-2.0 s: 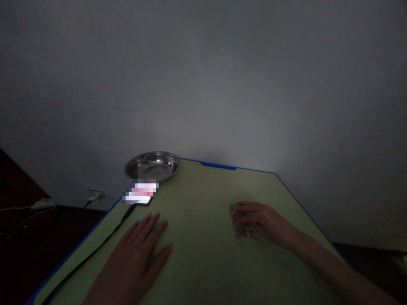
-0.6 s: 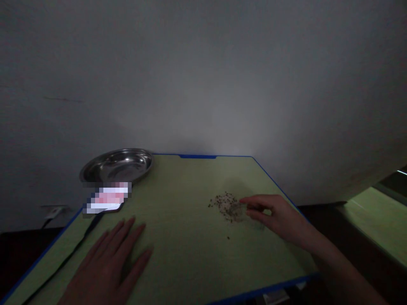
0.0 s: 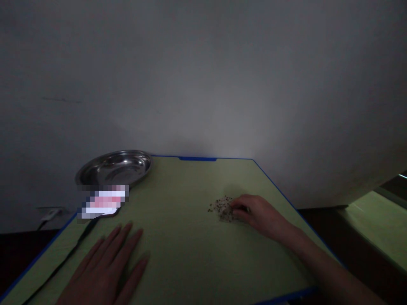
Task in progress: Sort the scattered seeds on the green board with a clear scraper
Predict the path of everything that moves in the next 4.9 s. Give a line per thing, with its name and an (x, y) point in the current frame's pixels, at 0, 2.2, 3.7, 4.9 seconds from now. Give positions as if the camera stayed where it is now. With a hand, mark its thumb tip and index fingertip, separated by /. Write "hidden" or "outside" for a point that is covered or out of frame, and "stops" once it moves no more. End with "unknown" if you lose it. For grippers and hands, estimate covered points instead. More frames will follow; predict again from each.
clear plastic protractor scraper: (233, 215) (232, 176) (245, 207) (246, 230)
pile of mixed seeds: (223, 209) (224, 197) (226, 206) (226, 208)
right hand: (236, 212)/(230, 211) (230, 172)/(231, 167) (249, 205)/(242, 200) (246, 220)/(239, 217)

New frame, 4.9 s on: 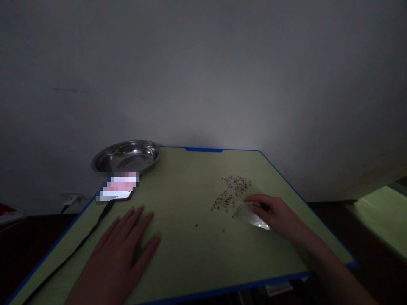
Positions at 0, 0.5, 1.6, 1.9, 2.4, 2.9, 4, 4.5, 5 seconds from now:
clear plastic protractor scraper: (251, 216) (244, 210) (208, 216) (204, 219) (237, 216) (189, 221) (236, 233) (225, 268) (256, 238)
right hand: (251, 207)/(244, 204) (247, 203)/(240, 199) (212, 213)/(210, 215) (210, 219)/(208, 222) (239, 212)/(237, 212) (201, 218)/(197, 221) (235, 222)/(231, 220) (225, 256)/(218, 257) (258, 236)/(253, 234)

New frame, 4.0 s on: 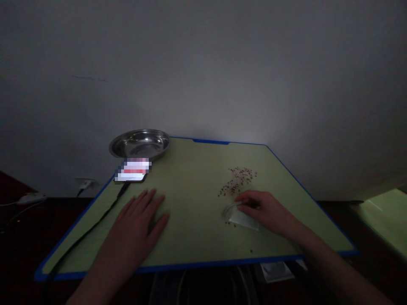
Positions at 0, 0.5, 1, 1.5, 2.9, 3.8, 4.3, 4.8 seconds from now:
clear plastic protractor scraper: (240, 217) (230, 244) (259, 221) (254, 245) (231, 190) (230, 195) (220, 194) (226, 191)
pile of mixed seeds: (238, 180) (238, 180) (238, 180) (238, 180) (231, 187) (235, 181) (236, 173) (234, 173)
right hand: (240, 207)/(236, 205) (230, 234)/(224, 234) (261, 219)/(257, 217) (258, 239)/(251, 235) (236, 185)/(233, 184) (236, 190)/(233, 190) (225, 194)/(221, 194) (229, 186)/(226, 187)

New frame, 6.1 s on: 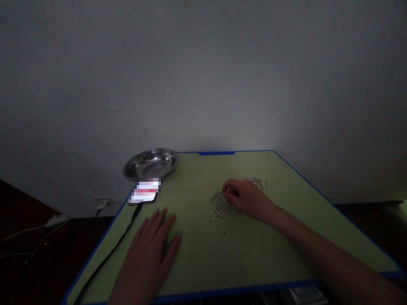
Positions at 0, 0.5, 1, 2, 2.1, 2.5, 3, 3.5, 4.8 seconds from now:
clear plastic protractor scraper: (223, 202) (225, 207) (236, 222) (216, 234) (220, 245) (233, 272) (240, 261) (253, 256) (226, 182)
pile of mixed seeds: (252, 184) (248, 184) (247, 191) (247, 191) (247, 191) (247, 191) (247, 191) (247, 191) (237, 196)
right hand: (227, 195)/(225, 195) (230, 202)/(228, 203) (239, 214)/(237, 217) (215, 221)/(214, 222) (218, 230)/(216, 232) (231, 255)/(228, 258) (240, 250)/(239, 255) (255, 242)/(257, 247) (223, 177)/(223, 177)

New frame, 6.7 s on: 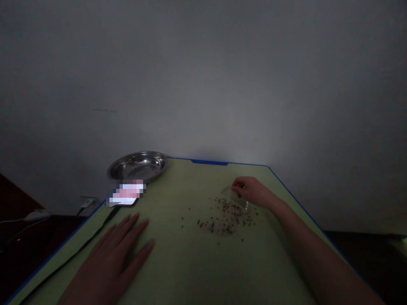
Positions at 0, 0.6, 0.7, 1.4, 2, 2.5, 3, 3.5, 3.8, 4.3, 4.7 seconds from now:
clear plastic protractor scraper: (234, 197) (211, 229) (217, 221) (241, 186) (216, 187) (198, 189) (192, 226) (201, 226) (220, 232) (195, 239) (221, 211)
pile of mixed seeds: (228, 218) (215, 229) (225, 226) (240, 201) (236, 200) (208, 209) (207, 227) (207, 235) (219, 210) (236, 203) (222, 211)
right hand: (234, 187)/(234, 191) (213, 220)/(213, 223) (219, 213)/(219, 216) (242, 179)/(242, 184) (213, 182)/(215, 181) (198, 183)/(197, 185) (189, 216)/(186, 218) (201, 215)/(198, 217) (220, 222)/(218, 226) (196, 229)/(195, 231) (217, 203)/(216, 207)

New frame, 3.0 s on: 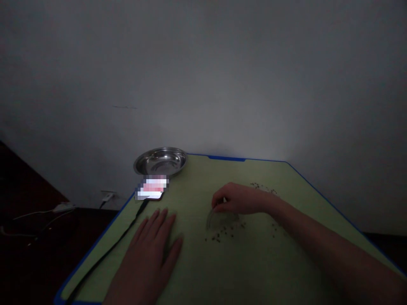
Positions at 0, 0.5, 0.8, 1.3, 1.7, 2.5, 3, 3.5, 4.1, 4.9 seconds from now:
clear plastic protractor scraper: (220, 219) (231, 219) (249, 226) (224, 231) (246, 205) (219, 253) (226, 267) (235, 254) (248, 292) (316, 235)
pile of mixed seeds: (237, 220) (240, 228) (247, 204) (266, 197) (251, 205) (262, 199) stops
right hand: (216, 209)/(213, 211) (230, 208)/(227, 211) (249, 216)/(246, 220) (225, 222)/(223, 224) (242, 197)/(241, 201) (217, 242)/(214, 243) (221, 254)/(219, 255) (231, 241)/(230, 242) (241, 280)/(239, 282) (308, 216)/(326, 231)

